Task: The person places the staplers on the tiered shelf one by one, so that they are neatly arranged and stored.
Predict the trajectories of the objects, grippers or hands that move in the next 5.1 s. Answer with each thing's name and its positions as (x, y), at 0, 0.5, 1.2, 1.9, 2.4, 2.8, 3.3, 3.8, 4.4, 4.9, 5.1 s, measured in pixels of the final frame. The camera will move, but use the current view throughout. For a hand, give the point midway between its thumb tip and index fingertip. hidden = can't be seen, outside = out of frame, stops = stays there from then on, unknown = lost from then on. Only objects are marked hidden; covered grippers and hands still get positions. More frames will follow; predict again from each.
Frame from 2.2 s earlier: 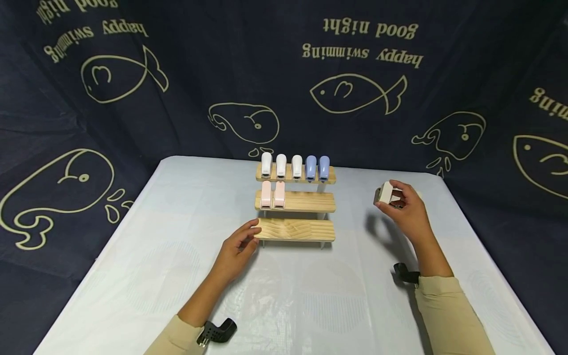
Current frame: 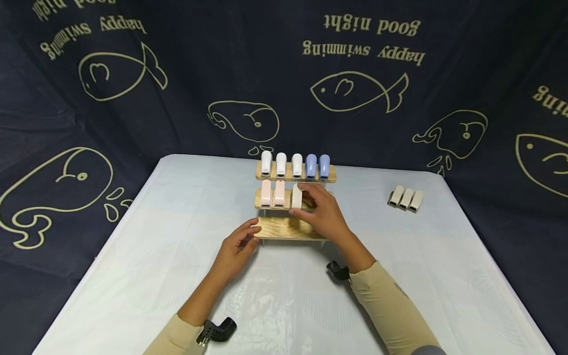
right hand: (294, 199) (290, 199) (291, 199) (291, 199) (290, 198) (289, 198) (289, 198) (300, 197) (349, 201) (401, 199) (411, 199)

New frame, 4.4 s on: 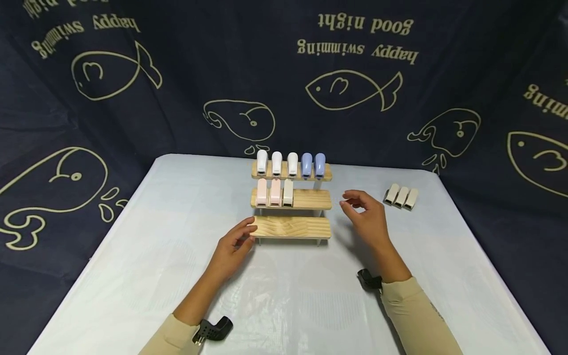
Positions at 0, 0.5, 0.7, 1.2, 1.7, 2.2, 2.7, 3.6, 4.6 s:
cream mini stapler: (411, 198) (411, 198) (411, 198) (411, 198) (410, 196) (410, 196) (409, 198) (408, 200) (384, 192)
right hand: (344, 199) (396, 197) (406, 197) (414, 195) (414, 197) (414, 196) (414, 199) (414, 199) (387, 191)

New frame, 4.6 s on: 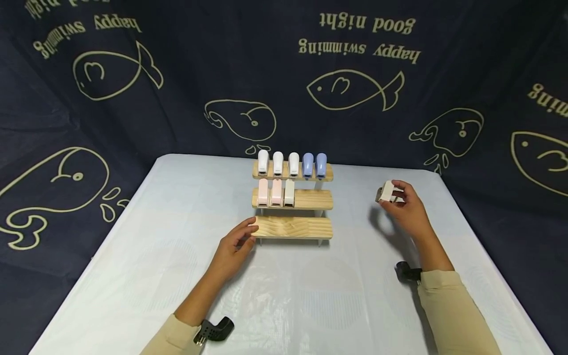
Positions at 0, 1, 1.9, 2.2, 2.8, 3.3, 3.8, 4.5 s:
cream mini stapler: (386, 192) (331, 195) (304, 197) stops
right hand: (389, 192) (333, 197) (304, 199) (304, 198) (303, 199) (303, 199) (303, 201) (328, 196)

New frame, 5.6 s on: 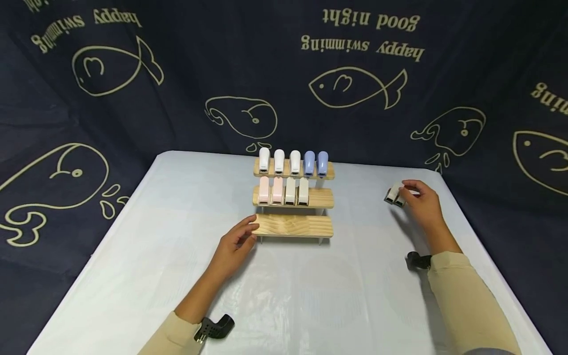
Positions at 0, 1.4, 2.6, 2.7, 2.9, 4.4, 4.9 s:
cream mini stapler: (401, 197) (403, 195) (396, 199) (391, 200) (383, 202) (325, 195) (318, 196)
right hand: (405, 185) (407, 194) (398, 198) (393, 200) (384, 202) (324, 196) (317, 198)

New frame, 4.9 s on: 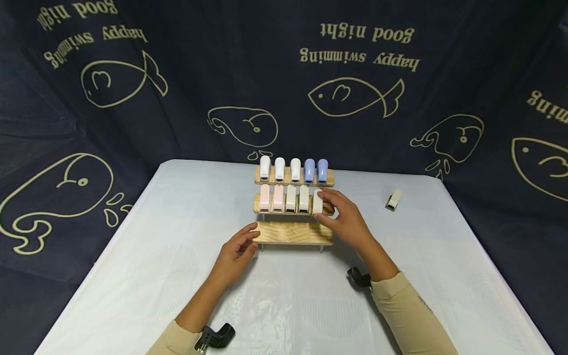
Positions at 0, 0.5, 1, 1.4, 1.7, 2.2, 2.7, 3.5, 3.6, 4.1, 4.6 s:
right hand: (317, 205) (317, 205) (317, 203) (317, 202) (317, 202) (321, 203) (352, 201) (398, 196) stops

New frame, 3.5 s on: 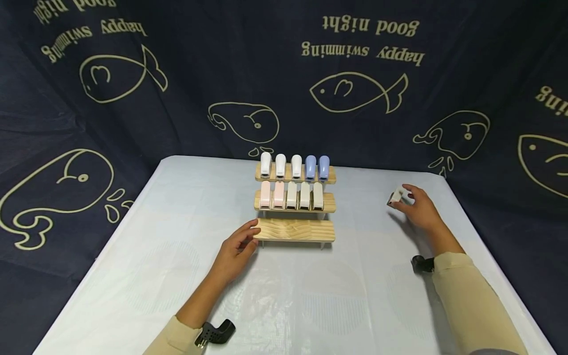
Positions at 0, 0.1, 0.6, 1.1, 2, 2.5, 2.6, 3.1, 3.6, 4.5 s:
cream mini stapler: (396, 196) (396, 196) (396, 196) (396, 196) (368, 195) (338, 197) (335, 197) (329, 198) (328, 197) (325, 196)
right hand: (400, 194) (401, 194) (400, 194) (400, 195) (370, 194) (341, 196) (337, 197) (330, 199) stops

